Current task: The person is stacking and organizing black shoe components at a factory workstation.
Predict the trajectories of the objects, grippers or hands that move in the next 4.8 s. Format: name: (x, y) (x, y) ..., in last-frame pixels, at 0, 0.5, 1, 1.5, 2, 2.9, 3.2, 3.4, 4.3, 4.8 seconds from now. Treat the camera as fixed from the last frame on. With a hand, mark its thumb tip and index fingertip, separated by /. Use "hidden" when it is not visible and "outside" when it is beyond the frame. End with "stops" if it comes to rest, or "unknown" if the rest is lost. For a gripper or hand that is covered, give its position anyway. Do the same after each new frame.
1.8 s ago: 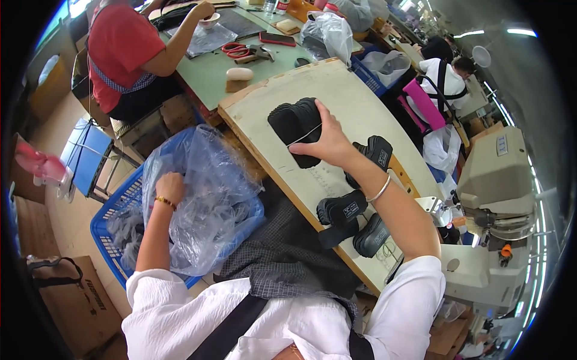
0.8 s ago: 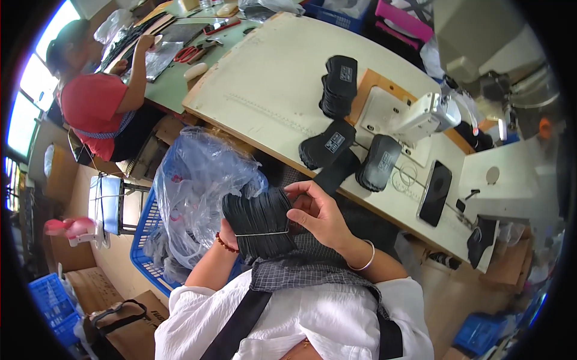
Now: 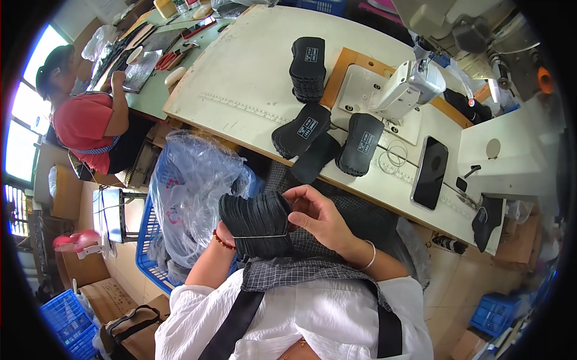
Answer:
rubber-banded bundle of black shoe pieces: (256, 226) (255, 226) (256, 227) (256, 227) (255, 227) (264, 231) (267, 236) (266, 240) (204, 164) (216, 93)
thin bunch of black shoe pieces: hidden hidden hidden hidden hidden hidden (300, 207) (298, 209) (310, 209) (312, 170)
right hand: (288, 216)/(284, 195) (287, 216)/(288, 204) (290, 213)/(291, 190) (286, 217)/(288, 194) (283, 218)/(286, 206) (295, 209)/(298, 197) (292, 213)/(292, 190) (289, 213)/(288, 196) (310, 214)/(311, 205) (316, 159)/(316, 145)

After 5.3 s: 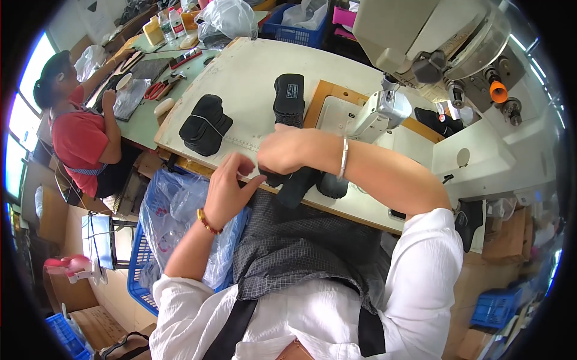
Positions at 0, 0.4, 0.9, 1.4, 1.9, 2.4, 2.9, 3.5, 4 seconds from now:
stack of black labeled shoe pieces: (275, 175) (275, 172) (301, 180) (289, 165) (277, 166) (286, 166) (291, 169) (255, 146) (258, 150)
single black shoe piece: (298, 187) (296, 188) (289, 166) (280, 151) hidden hidden hidden hidden hidden
left hand: (263, 185)/(254, 172) (289, 212)/(290, 193) (281, 172)/(281, 166) (267, 150)/(266, 142) (272, 172)/(262, 152) (282, 173)/(268, 152) (288, 186)/(276, 156) (255, 165)/(251, 135) (256, 162)/(251, 121)
right hand: (282, 162)/(276, 170) (266, 164)/(255, 164) (273, 157)/(285, 159) (286, 152)/(288, 149) (289, 160)/(279, 150) (296, 175)/(282, 157) (304, 184)/(292, 155) (266, 159)/(260, 133) (269, 166)/(260, 126)

